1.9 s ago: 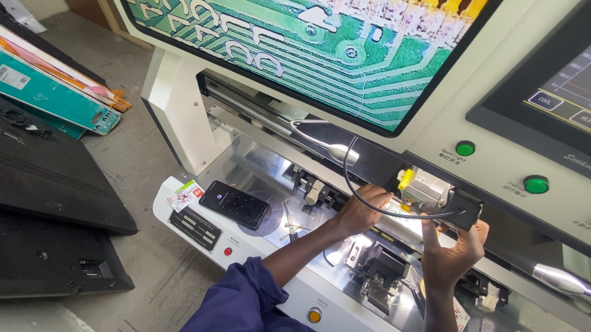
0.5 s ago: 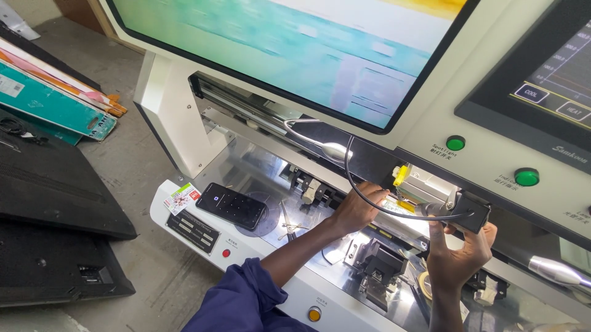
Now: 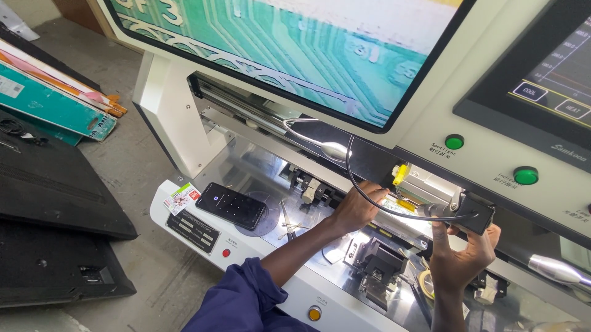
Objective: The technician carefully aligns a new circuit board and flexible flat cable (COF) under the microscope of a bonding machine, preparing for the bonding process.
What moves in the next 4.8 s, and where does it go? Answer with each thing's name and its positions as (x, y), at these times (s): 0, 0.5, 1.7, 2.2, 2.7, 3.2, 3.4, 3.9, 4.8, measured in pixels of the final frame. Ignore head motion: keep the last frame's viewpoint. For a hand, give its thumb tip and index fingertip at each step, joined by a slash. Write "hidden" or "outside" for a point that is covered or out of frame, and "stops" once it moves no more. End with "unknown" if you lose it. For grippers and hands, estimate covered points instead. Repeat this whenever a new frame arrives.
black microscope camera with lens: (471, 213) (472, 215) (479, 226) (471, 243) stops
green circuit board: (395, 207) (395, 208) (398, 217) (401, 226) (398, 230) (396, 231) (398, 230) (398, 230) (400, 210)
left hand: (377, 201)/(387, 192) (377, 200)/(387, 191) (382, 203)/(388, 197) (388, 218)/(400, 208) (388, 222)/(400, 218) (388, 222)/(399, 216) (387, 222)/(398, 216) (387, 222)/(398, 217) (381, 201)/(388, 196)
right hand: (442, 217)/(444, 229) (443, 220)/(447, 227) (446, 237)/(453, 249) (426, 244)/(430, 231) (411, 236)/(407, 250) (403, 249)/(406, 230) (411, 246)/(409, 236) (415, 239)/(412, 233) (427, 228)/(428, 242)

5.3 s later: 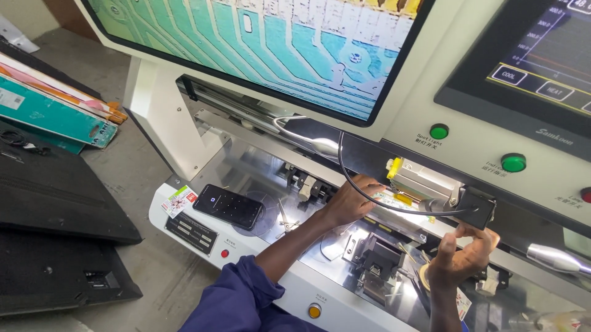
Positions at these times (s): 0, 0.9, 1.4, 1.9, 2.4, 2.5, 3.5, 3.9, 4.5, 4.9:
right hand: (454, 236)/(460, 227) (438, 218)/(442, 225) stops

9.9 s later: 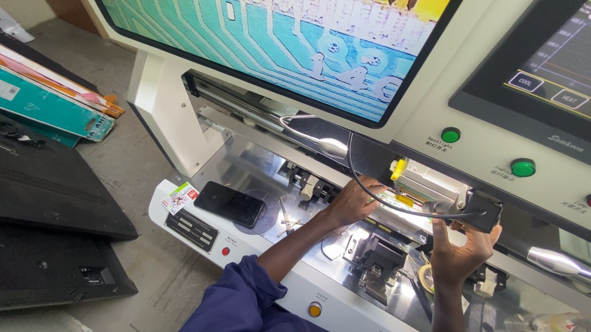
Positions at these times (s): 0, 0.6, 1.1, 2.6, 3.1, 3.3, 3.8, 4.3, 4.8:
black microscope camera with lens: (477, 211) (478, 211) (478, 212) (481, 222) (480, 240) stops
green circuit board: (394, 202) (395, 202) (394, 202) (398, 216) (400, 221) (401, 223) (400, 224) stops
left hand: (379, 201)/(384, 186) (378, 200)/(385, 186) (378, 200)/(385, 186) (380, 209)/(388, 199) (382, 216)/(390, 209) (382, 217)/(389, 211) (381, 219)/(387, 213) (383, 226)/(384, 214) (385, 224)/(383, 214)
right hand: (438, 216)/(446, 227) (440, 216)/(447, 227) (439, 216)/(445, 227) (429, 230)/(439, 251) (431, 241)/(432, 238) (428, 246)/(429, 240) (426, 253)/(433, 244) (412, 242)/(411, 243) (413, 242)/(412, 238)

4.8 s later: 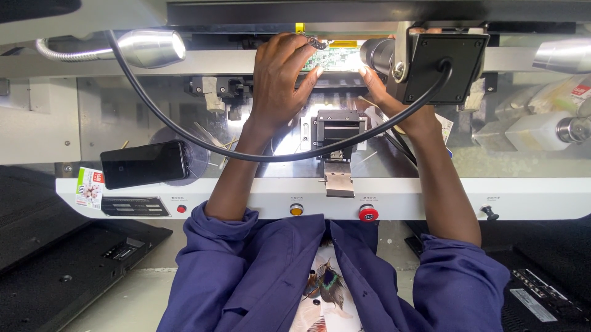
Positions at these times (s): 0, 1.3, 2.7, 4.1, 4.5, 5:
green circuit board: (334, 60) (346, 61) (334, 56) (348, 48) stops
roll of beige tape: hidden (413, 116) (362, 124) hidden hidden hidden
left hand: (320, 67)/(313, 53) (326, 68)/(330, 48) (350, 128)/(353, 120) (321, 51)/(334, 35) stops
right hand: (361, 74)/(363, 65) (413, 113)/(410, 115) (362, 121)/(364, 90) (383, 54)/(398, 68) (375, 56)/(369, 51) (372, 50)/(400, 75)

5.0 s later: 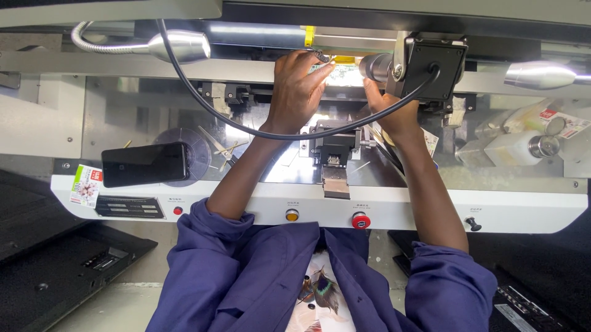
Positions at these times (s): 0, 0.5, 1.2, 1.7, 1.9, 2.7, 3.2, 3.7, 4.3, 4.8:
black microscope camera with lens: (426, 71) (426, 71) (426, 71) (437, 40) (437, 39) (436, 40) (440, 40) (444, 42) (456, 40) (460, 40)
green circuit board: (344, 77) (341, 74) (340, 70) (344, 65) stops
right hand: (364, 81)/(388, 104) (354, 80)/(360, 76) (394, 68)/(389, 70) (378, 75)/(400, 57) (384, 67)/(393, 55) (377, 63)/(393, 46) (378, 61)/(393, 47) (381, 64)/(396, 45) (393, 61)/(407, 45) (394, 61)/(412, 40)

